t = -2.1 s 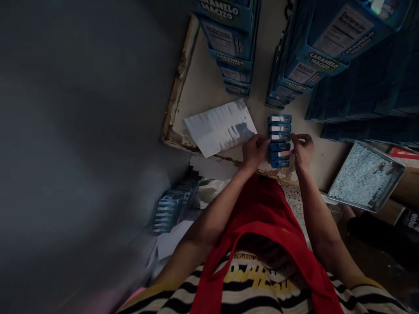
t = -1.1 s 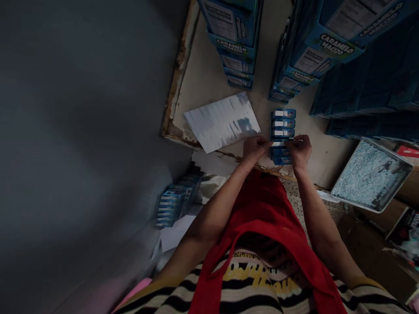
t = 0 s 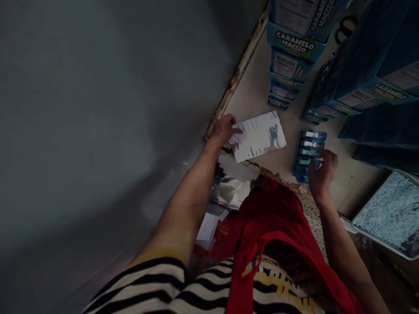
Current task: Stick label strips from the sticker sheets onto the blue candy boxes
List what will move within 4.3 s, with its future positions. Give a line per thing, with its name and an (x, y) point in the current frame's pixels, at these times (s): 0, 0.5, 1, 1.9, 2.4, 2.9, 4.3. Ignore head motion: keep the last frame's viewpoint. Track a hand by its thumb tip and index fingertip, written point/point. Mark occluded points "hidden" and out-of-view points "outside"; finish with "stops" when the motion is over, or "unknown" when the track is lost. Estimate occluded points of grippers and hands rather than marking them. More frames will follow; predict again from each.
holographic sticker sheet: (257, 136) (255, 147) (253, 149) (255, 142) stops
label strip: hidden hidden (259, 161) (298, 180) (300, 171) stops
left hand: (242, 132)/(234, 125) (242, 140)/(243, 133) (238, 138)/(239, 134) (291, 175)/(286, 175) (297, 168)/(293, 170) (296, 166)/(290, 162) (297, 180)/(292, 181)
right hand: (313, 162)/(314, 152) (250, 135)/(245, 129) (256, 158)/(253, 157) (305, 180)/(304, 182) (310, 171)/(306, 172) (311, 169)/(317, 174) (309, 179)/(313, 181)

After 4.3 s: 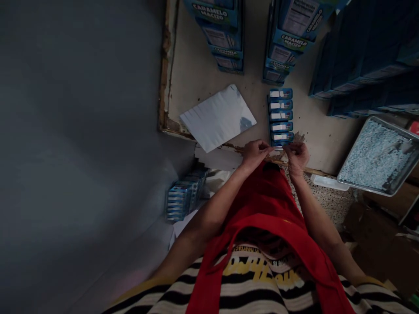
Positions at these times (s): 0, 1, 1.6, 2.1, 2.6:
left hand: (274, 147)/(270, 150) (278, 148)/(272, 159) (277, 145)/(273, 156) (272, 148)/(269, 151) (270, 146)/(269, 148)

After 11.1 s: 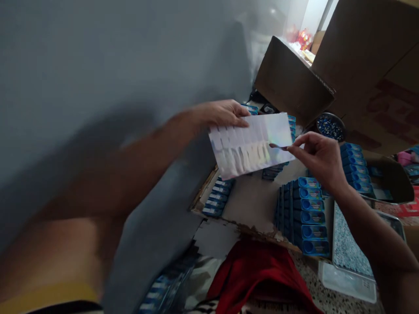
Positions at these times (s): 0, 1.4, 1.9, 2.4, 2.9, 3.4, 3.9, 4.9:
holographic sticker sheet: (251, 145) (248, 139) (248, 139) (248, 139) (248, 139) (248, 139) (248, 139) (244, 140)
label strip: (278, 147) (302, 182) stops
label strip: hidden hidden (317, 206) (316, 191) (308, 191) (303, 191) stops
left hand: (248, 126)/(252, 128) (303, 180)/(290, 185) (300, 182)/(289, 187) (321, 200)/(309, 196) (308, 193)/(293, 196) (303, 193)/(290, 196) (300, 192)/(290, 197) (256, 115)/(259, 116)
right hand: (284, 146)/(290, 150) (308, 180)/(310, 185) (307, 181)/(314, 180) (318, 163)/(323, 169) (314, 184)/(324, 183) (309, 187)/(316, 186) (308, 190)/(319, 185) (266, 120)/(260, 113)

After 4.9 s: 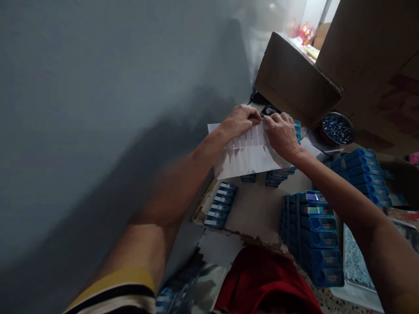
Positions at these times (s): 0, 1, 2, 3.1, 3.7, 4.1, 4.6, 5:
label strip: hidden (269, 144) (321, 198) (315, 223) stops
label strip: hidden hidden (345, 236) hidden (352, 244) (337, 239) (322, 245) (319, 244)
left hand: (258, 122)/(261, 123) (256, 118)/(260, 113) (317, 194)/(307, 199) (313, 224)/(305, 233) (333, 256)/(317, 231) (329, 245)/(322, 251) (314, 245)/(304, 252) (312, 244)/(302, 250)
right hand: (269, 127)/(263, 119) (272, 146)/(280, 143) (326, 199)/(332, 203) (317, 220)/(328, 227) (331, 208)/(347, 214) (335, 221)/(342, 214) (325, 239)/(338, 229) (323, 236)/(335, 230)

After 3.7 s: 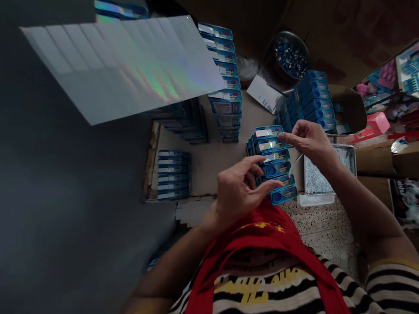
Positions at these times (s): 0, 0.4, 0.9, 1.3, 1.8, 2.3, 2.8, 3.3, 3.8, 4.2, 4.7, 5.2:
holographic sticker sheet: (128, 67) (128, 67) (128, 67) (128, 67) (128, 67) (147, 66) (128, 71) (137, 78) (137, 72) (141, 61) (134, 64) (134, 64)
label strip: (296, 162) (282, 162) (272, 173) (269, 174) (272, 172) stops
label strip: hidden hidden hidden hidden hidden hidden hidden hidden (188, 44) (201, 64) (259, 104) (276, 188)
left hand: (280, 178)/(266, 163) (276, 170)/(272, 178) (265, 176)/(257, 185) (263, 175)/(256, 184) (270, 170)/(257, 179) (167, 23)/(153, 10) outside/(154, 4) (157, 19)/(160, 23) (157, 20)/(163, 20) (163, 10)/outside (253, 98)/(241, 110) (276, 194)/(261, 202)
right hand: (274, 133)/(295, 140) (277, 143)/(289, 140) (275, 167)/(288, 156) (273, 165)/(285, 158) (273, 166)/(292, 158) (238, 74)/(244, 71) (182, 17)/outside (193, 45)/(179, 37) (193, 52)/(189, 51) (204, 56)/(229, 75) (264, 99)/(276, 111) (282, 184)/(289, 189)

